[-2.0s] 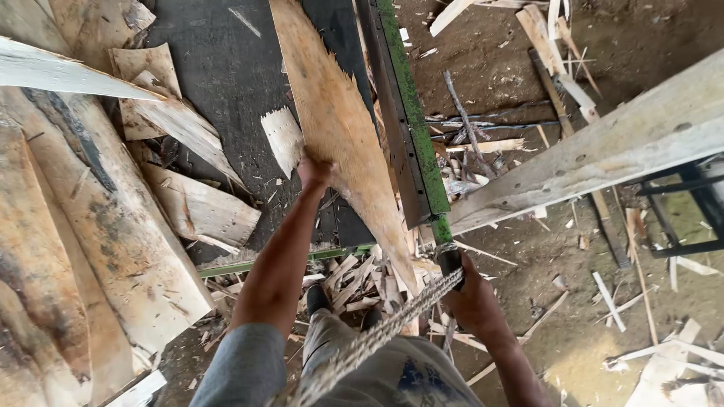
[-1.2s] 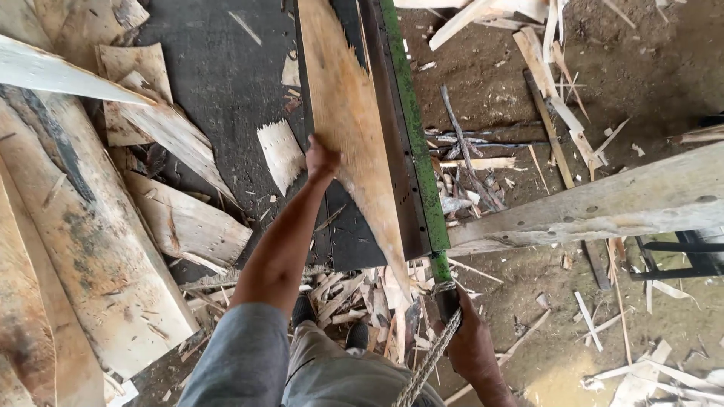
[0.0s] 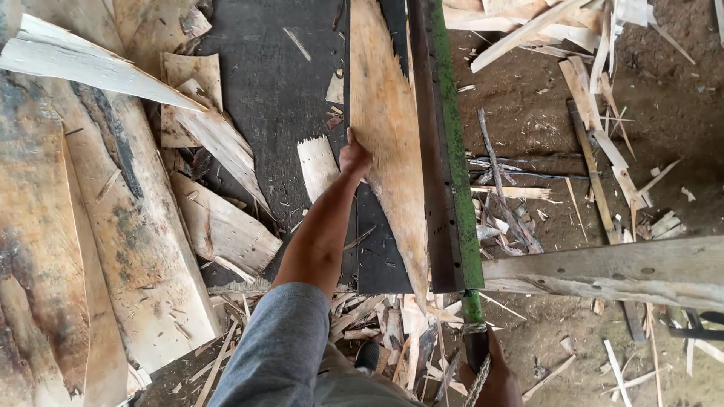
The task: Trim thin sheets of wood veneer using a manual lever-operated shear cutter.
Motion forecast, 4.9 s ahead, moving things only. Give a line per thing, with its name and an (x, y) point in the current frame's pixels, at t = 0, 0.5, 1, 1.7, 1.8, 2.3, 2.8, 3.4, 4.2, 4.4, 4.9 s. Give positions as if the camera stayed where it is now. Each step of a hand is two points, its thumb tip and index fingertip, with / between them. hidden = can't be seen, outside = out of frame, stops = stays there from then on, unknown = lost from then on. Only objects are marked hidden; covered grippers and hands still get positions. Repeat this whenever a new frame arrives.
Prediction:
long tapered tan veneer sheet: (387, 118) (387, 121) (388, 129) (384, 128) (378, 126) (356, 150) (349, 210) (305, 245) (196, 243) (267, 253) (271, 244)
green shear blade lever with black handle: (448, 153) (452, 162) (450, 165) (438, 171) (437, 169) (438, 170) (456, 186) stops
left hand: (367, 158)/(345, 127) (372, 154)/(346, 123) (373, 152)/(348, 122) (369, 156)/(344, 128) (370, 157)/(346, 134) (341, 185)/(340, 185) (332, 284)/(334, 278) (316, 289)/(307, 274) (267, 274)/(267, 279) (318, 273)/(321, 270) (338, 257)/(332, 251)
right hand: (463, 365)/(491, 325) (465, 364)/(488, 320) (463, 362)/(487, 320) (443, 353)/(455, 335) (447, 352)/(462, 331) (448, 354)/(458, 341) (415, 335)/(416, 329) (481, 353)/(476, 340) outside outside outside/(495, 392)

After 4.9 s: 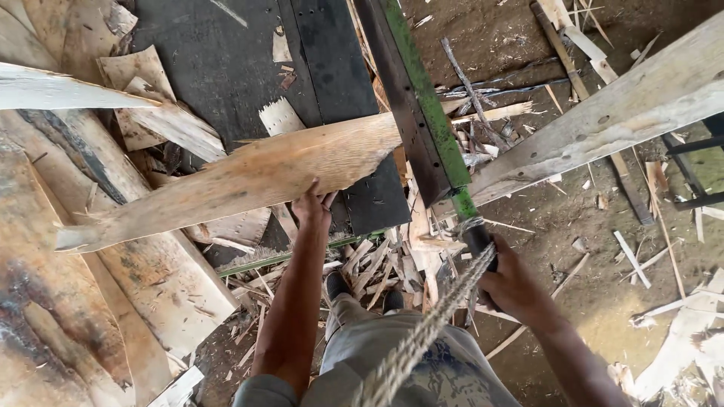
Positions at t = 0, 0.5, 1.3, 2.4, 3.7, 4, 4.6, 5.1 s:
long tapered tan veneer sheet: (251, 181) (246, 174) (303, 179) (265, 159) (266, 194) (316, 145) (348, 141) (349, 102)
green shear blade lever with black handle: (419, 90) (401, 115) (409, 83) (419, 93) (425, 102) (425, 102) (425, 102) (404, 85)
left hand: (317, 180)/(312, 179) (318, 174)/(317, 174) (268, 212)/(265, 195) (264, 180)/(259, 182) (242, 184)/(243, 181) (307, 158)/(281, 142) (350, 225)/(329, 202) (346, 177)/(331, 153)
right hand: (475, 272)/(471, 239) (436, 261)/(441, 250) (465, 278)/(472, 253) (468, 264)/(470, 242) (397, 289)/(412, 250) (379, 272)/(372, 269) (442, 266)/(426, 261) (455, 262)/(453, 240)

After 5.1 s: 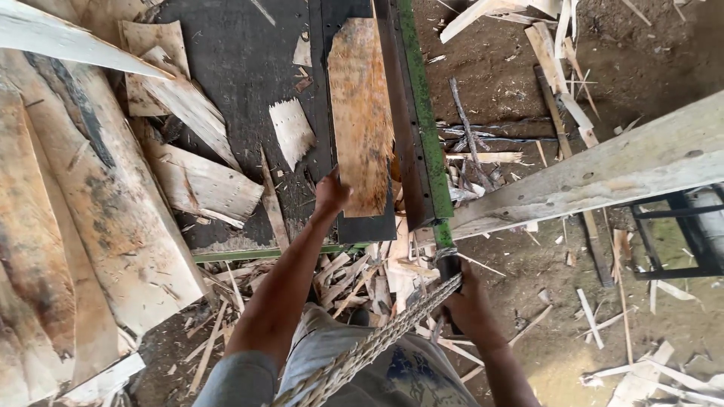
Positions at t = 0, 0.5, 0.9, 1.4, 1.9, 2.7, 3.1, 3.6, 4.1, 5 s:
long tapered tan veneer sheet: (361, 116) (362, 104) (364, 108) (366, 107) (366, 111) (365, 118) (358, 111) (358, 111) (358, 111) (350, 138)
green shear blade lever with black handle: (419, 107) (414, 106) (416, 110) (422, 112) (426, 107) (429, 117) (413, 104) (376, 69) (411, 86) (454, 122)
left hand: (346, 188)/(335, 162) (344, 173)/(335, 146) (341, 172)/(338, 148) (342, 168)/(341, 147) (355, 174)/(338, 146) (346, 169)/(335, 148) (472, 271)/(486, 255) (483, 228)/(489, 222) (426, 252)/(428, 234) (321, 210)/(321, 204)
right hand: (439, 287)/(440, 265) (430, 284)/(434, 257) (433, 281)/(438, 260) (427, 281)/(442, 260) (431, 279)/(445, 253) (429, 285)/(441, 266) (444, 287)/(454, 271) (463, 260)/(474, 267) (420, 287)/(425, 283) (436, 275)/(442, 272)

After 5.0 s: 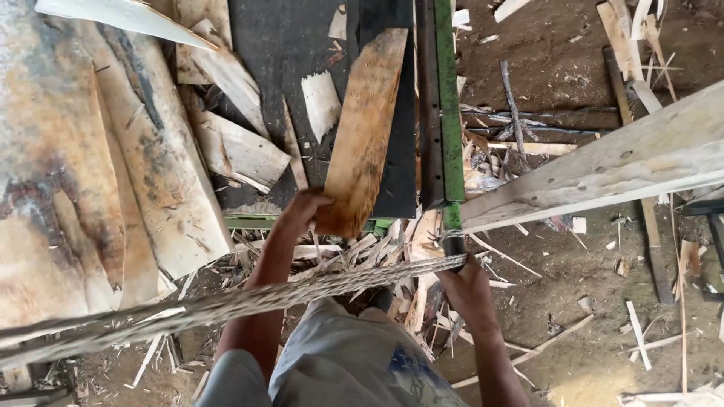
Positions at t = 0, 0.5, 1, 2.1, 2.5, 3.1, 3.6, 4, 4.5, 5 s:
long tapered tan veneer sheet: (364, 130) (209, 182) outside outside outside outside outside outside outside hidden
green shear blade lever with black handle: (445, 96) (20, 46) stops
wide mottled veneer sheet with dark bark edge: (45, 147) (45, 147) (45, 147) (72, 151) (81, 149) (73, 149) (67, 150) (63, 151) (163, 100) (347, 135)
left hand: (335, 200)/(335, 195) (249, 268)/(247, 256) outside (161, 311)/(161, 294) (155, 311)/(164, 296) (82, 323)/(94, 309) (50, 345)/(81, 339) (81, 346)/(103, 336) (135, 315)/(153, 308) (263, 302)/(266, 286)

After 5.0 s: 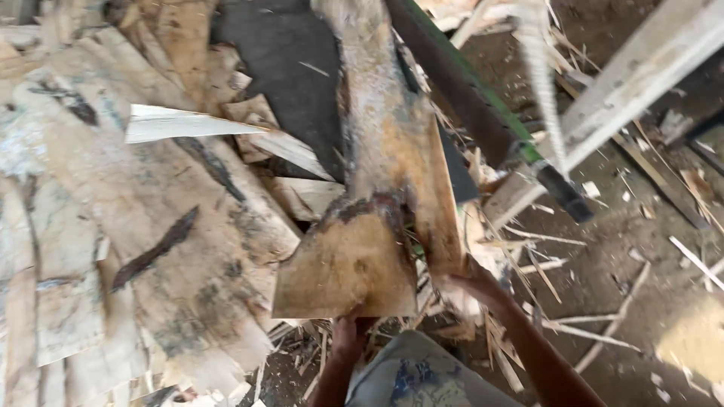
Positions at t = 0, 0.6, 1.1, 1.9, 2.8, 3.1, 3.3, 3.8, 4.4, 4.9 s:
green shear blade lever with black handle: (452, 74) (452, 74) (452, 74) (433, 80) (417, 90) (415, 97) (416, 93) (421, 85) (432, 103) (436, 109)
wide mottled veneer sheet with dark bark edge: (379, 158) (403, 161) (414, 166) (405, 150) (397, 149) (399, 155) (379, 120) (388, 140) (384, 131) (388, 129)
left hand: (373, 316)/(369, 303) (355, 307)/(362, 300) (379, 316)/(386, 309) (433, 326)/(424, 316) (431, 304)/(434, 300) (431, 305)/(429, 303) (431, 305)/(429, 303) (417, 275)/(417, 272) (407, 247)/(404, 244) (404, 244)/(397, 242)
right hand: (449, 270)/(460, 254) (489, 280)/(479, 281) (519, 276)/(505, 275) (530, 235)/(527, 225) (527, 232)/(519, 219) (522, 233)/(516, 216) (528, 228)/(524, 210) (527, 217)/(516, 191) (521, 235)/(519, 226) (514, 253)/(513, 227)

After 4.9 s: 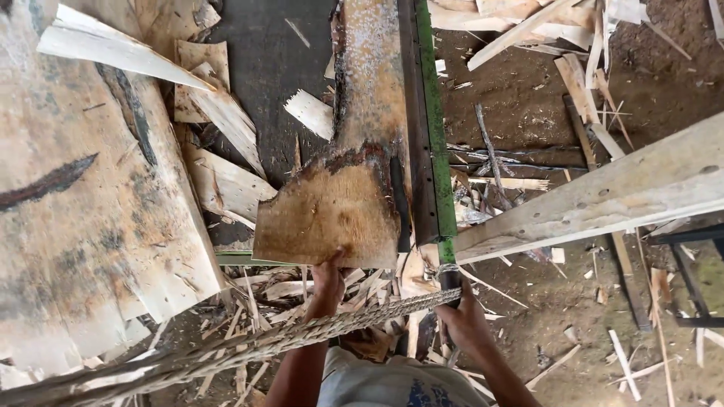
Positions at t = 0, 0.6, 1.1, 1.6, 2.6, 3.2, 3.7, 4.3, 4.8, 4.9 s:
green shear blade lever with black handle: (430, 119) (438, 114) (460, 126) (445, 116) (449, 118) (426, 122) (449, 116) stops
wide mottled veneer sheet with dark bark edge: (371, 119) (374, 111) (387, 110) (387, 110) (379, 155) (357, 195) (363, 196) (361, 177) (318, 150) (296, 152)
left hand: (341, 248)/(337, 242) (328, 257)/(333, 259) (516, 291)/(521, 274) (394, 260)/(394, 264) (320, 319)/(318, 320) (291, 363)/(300, 358) (283, 348)/(308, 340) (334, 357)/(317, 310) (397, 314)/(389, 297) (352, 313)/(353, 295)
right hand: (436, 308)/(450, 279) (443, 301)/(455, 276) (460, 294)/(471, 279) (446, 302)/(446, 284) (446, 302)/(450, 288) (433, 292)/(437, 291) (435, 316)/(425, 301) (367, 330)/(381, 292) (337, 336)/(340, 294) (342, 332)/(338, 297)

